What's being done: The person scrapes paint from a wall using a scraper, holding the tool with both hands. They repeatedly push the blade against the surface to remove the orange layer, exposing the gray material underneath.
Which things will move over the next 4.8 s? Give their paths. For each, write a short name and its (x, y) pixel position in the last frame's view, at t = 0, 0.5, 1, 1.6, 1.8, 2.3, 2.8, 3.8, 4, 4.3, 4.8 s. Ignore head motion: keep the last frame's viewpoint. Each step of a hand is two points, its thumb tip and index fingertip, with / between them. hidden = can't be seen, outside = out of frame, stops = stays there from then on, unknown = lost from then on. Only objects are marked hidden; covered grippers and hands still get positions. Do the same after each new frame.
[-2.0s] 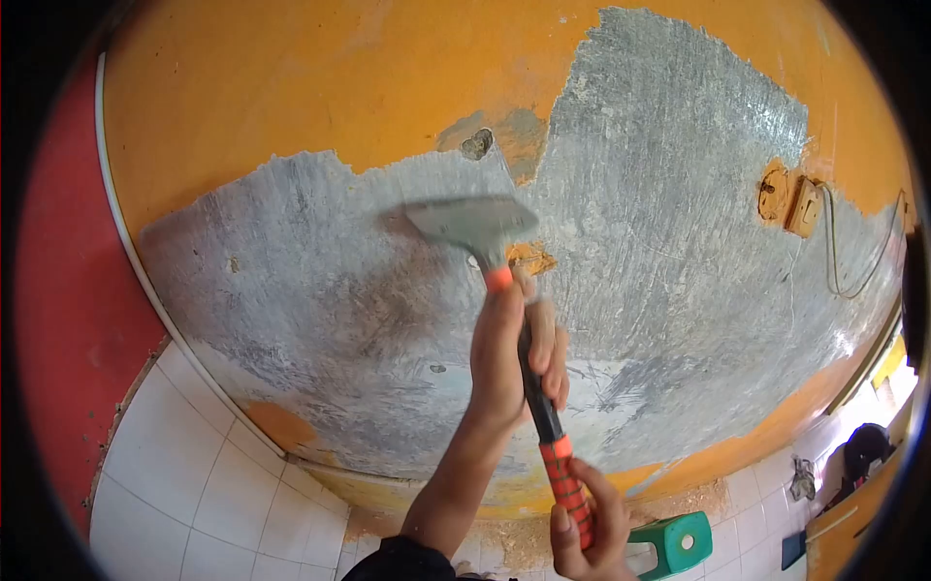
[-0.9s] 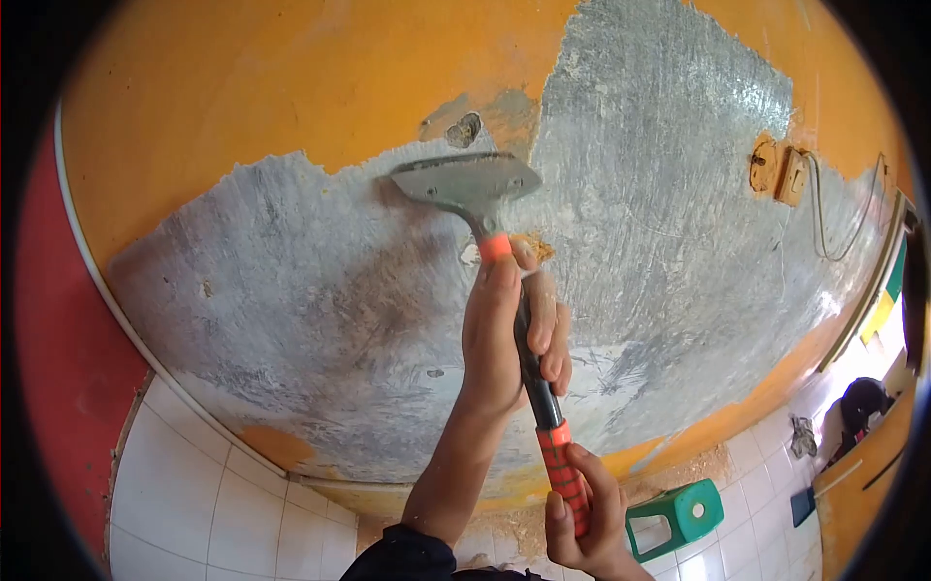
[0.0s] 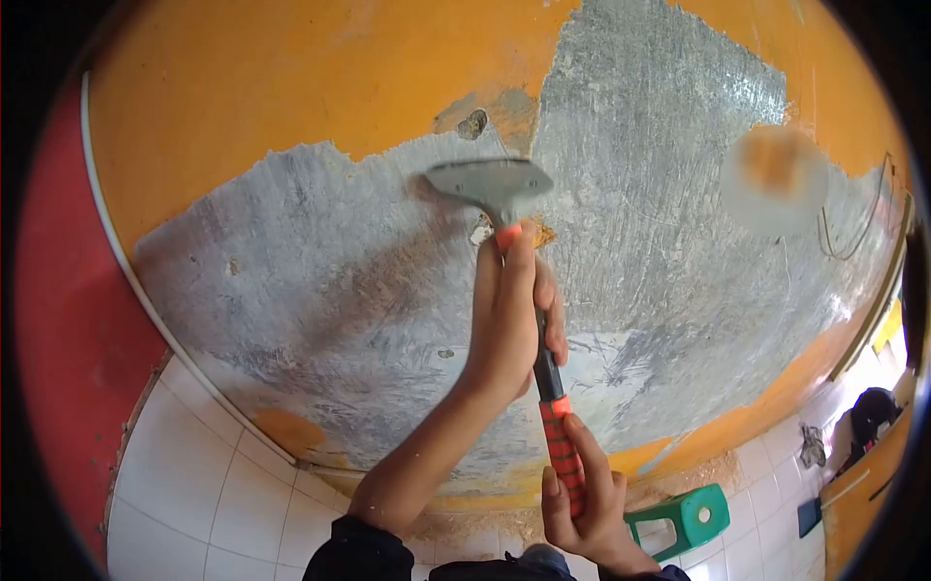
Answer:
metal paint scraper with black and orange handle: (535, 317) (583, 328) (580, 311) (586, 338) (583, 325) (589, 317) (582, 319) (580, 307) (590, 332) (594, 317) (601, 324)
left hand: (523, 241)/(543, 240) (551, 229)/(558, 235) (563, 201)/(558, 208) (574, 236)/(569, 237) (567, 218)/(565, 220) (562, 203)/(562, 205) (553, 207)/(549, 202) (531, 184)/(540, 209) (562, 216)/(566, 231) (561, 201)/(565, 205) (572, 194)/(577, 218)
right hand: (556, 479)/(578, 418) (609, 463)/(621, 398) (605, 463)/(615, 392) (612, 482)/(627, 406) (610, 480)/(621, 403) (623, 469)/(635, 387) (628, 467)/(628, 394) (623, 467)/(634, 384) (619, 470)/(633, 397) (625, 471)/(640, 394) (629, 473)/(647, 388)

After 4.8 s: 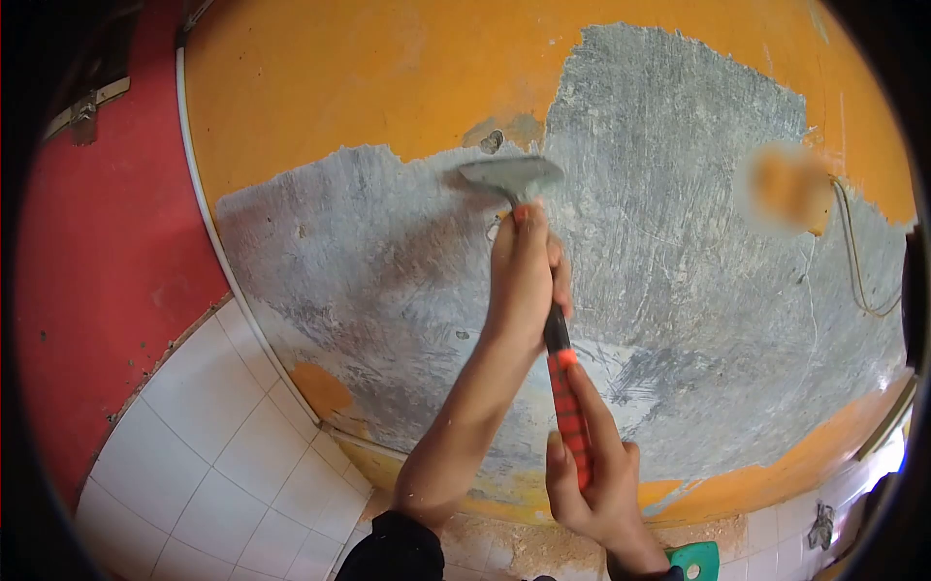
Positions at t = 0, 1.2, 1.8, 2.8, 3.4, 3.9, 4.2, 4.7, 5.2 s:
metal paint scraper with black and orange handle: (548, 299) (558, 292) (563, 277) (567, 254) (578, 232) (587, 225) (597, 189) (613, 236) (608, 282)
left hand: (541, 196)/(549, 217) (554, 197)/(557, 219) (560, 179)/(565, 199) (560, 159)/(569, 180) (563, 133)/(570, 155) (576, 119)/(580, 141) (580, 91)/(584, 110) (598, 133)/(602, 152) (600, 197)/(600, 203)
right hand: (559, 444)/(585, 366) (562, 437)/(589, 358) (571, 426)/(598, 344) (577, 417)/(615, 323) (592, 397)/(610, 306) (587, 388)/(629, 285) (608, 363)/(652, 253) (624, 395)/(660, 293) (650, 418)/(609, 367)

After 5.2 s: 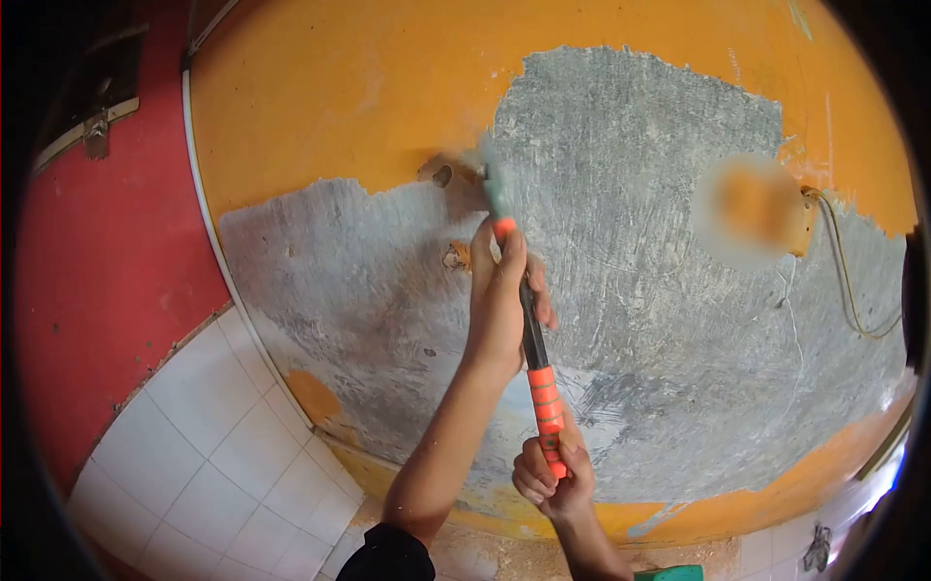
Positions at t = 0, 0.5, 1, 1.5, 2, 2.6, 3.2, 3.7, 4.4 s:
metal paint scraper with black and orange handle: (528, 312) (520, 321) (491, 302) (478, 291) (477, 290) (483, 270) (479, 283) (480, 264) (485, 287)
left hand: (516, 232)/(524, 236) (524, 278)/(510, 248) (488, 252)/(520, 255) (481, 240)/(517, 242) (479, 232)/(514, 236) (481, 207)/(510, 223) (479, 226)/(507, 245) (474, 200)/(505, 219) (480, 228)/(511, 238)
right hand: (570, 445)/(540, 392) (523, 429)/(541, 389) (473, 424)/(503, 381) (459, 421)/(496, 365) (454, 417)/(492, 361) (459, 410)/(508, 351) (455, 418)/(496, 354) (452, 399)/(506, 347) (468, 422)/(504, 365)

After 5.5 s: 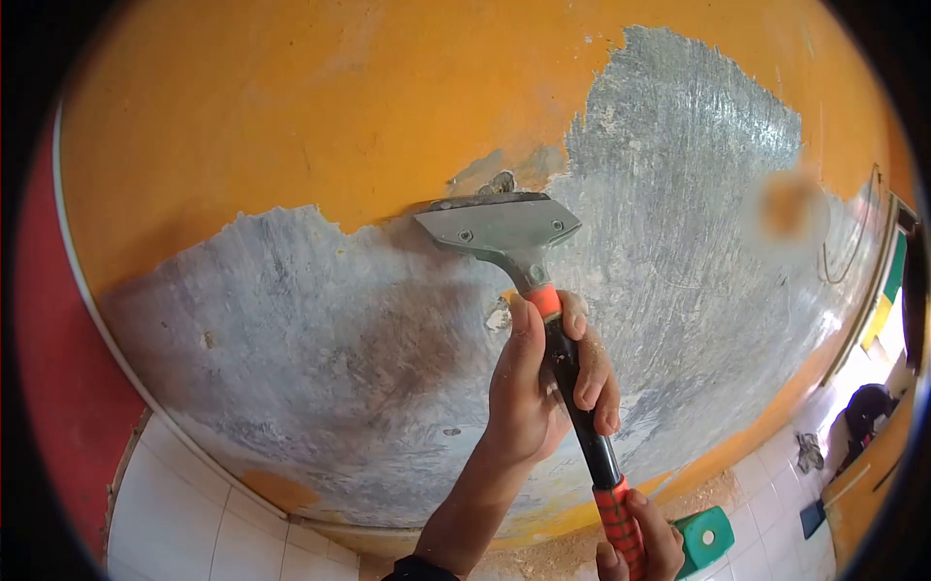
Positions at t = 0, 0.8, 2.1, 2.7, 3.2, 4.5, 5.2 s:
metal paint scraper with black and orange handle: (570, 381) (569, 404) (604, 381) (622, 355) (639, 326) (714, 261) (702, 271)
left hand: (500, 303)/(579, 330) (516, 299)/(580, 344) (557, 258)/(609, 277) (578, 211)/(626, 235) (587, 174)/(632, 207) (641, 93)/(676, 127) (643, 114)/(674, 142)
right hand: (612, 543)/(633, 487) (586, 568)/(612, 507) (630, 568)/(652, 489) (633, 571)/(672, 475) (656, 555)/(691, 448) (740, 542)/(762, 397) (725, 530)/(754, 389)

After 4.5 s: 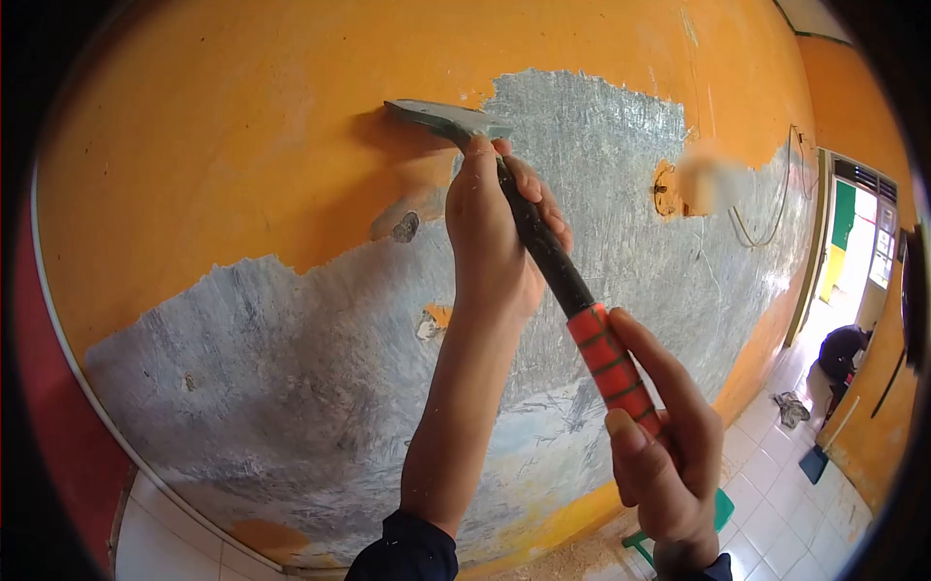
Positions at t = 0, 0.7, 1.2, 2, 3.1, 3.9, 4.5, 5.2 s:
metal paint scraper with black and orange handle: (535, 235) (532, 245) (542, 234) (563, 222) (568, 297) (507, 370) (468, 354) (480, 368)
left hand: (480, 139)/(513, 155) (485, 152)/(513, 165) (487, 136)/(524, 154) (504, 130)/(534, 143) (510, 200)/(540, 212) (456, 312)/(497, 301) (442, 374)/(487, 397) (409, 280)/(472, 289)
right hand: (622, 427)/(624, 326) (611, 425)/(616, 322) (629, 421)/(626, 319) (646, 391)/(640, 289) (628, 457)/(634, 366) (580, 487)/(578, 452) (544, 527)/(543, 501) (543, 528)/(550, 480)

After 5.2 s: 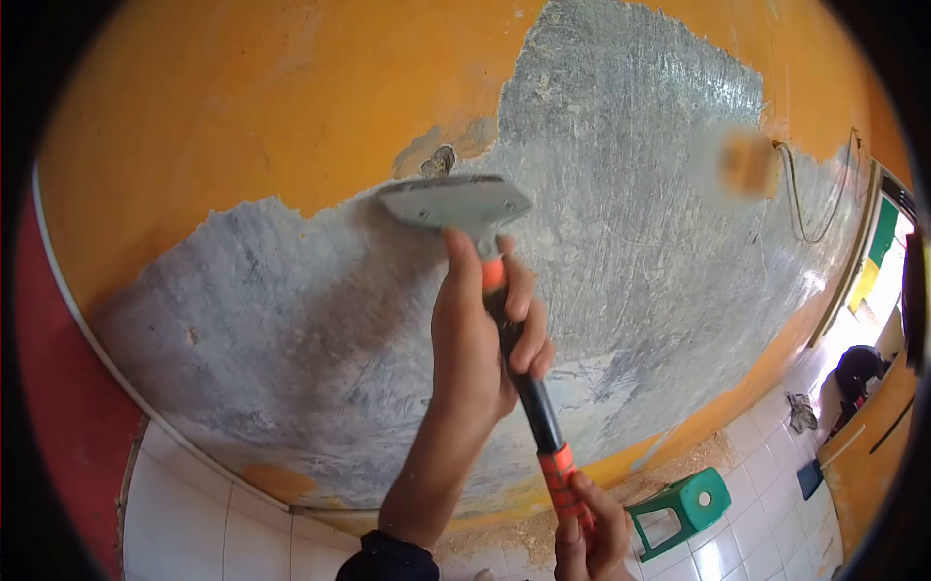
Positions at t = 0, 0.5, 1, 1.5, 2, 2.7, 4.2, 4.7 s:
metal paint scraper with black and orange handle: (515, 349) (543, 358) (551, 366) (564, 363) (571, 364) (567, 339) (527, 313) (546, 296)
left hand: (437, 234)/(517, 251) (487, 234)/(535, 275) (482, 264)/(540, 308) (498, 226)/(550, 281) (500, 216)/(552, 269) (491, 179)/(550, 239) (489, 131)/(526, 189) (502, 115)/(539, 173)
right hand: (555, 526)/(574, 479) (571, 511)/(594, 458) (586, 525)/(608, 457) (594, 534)/(617, 454) (599, 535)/(623, 446) (598, 539)/(618, 440) (541, 539)/(576, 436) (556, 536)/(588, 432)

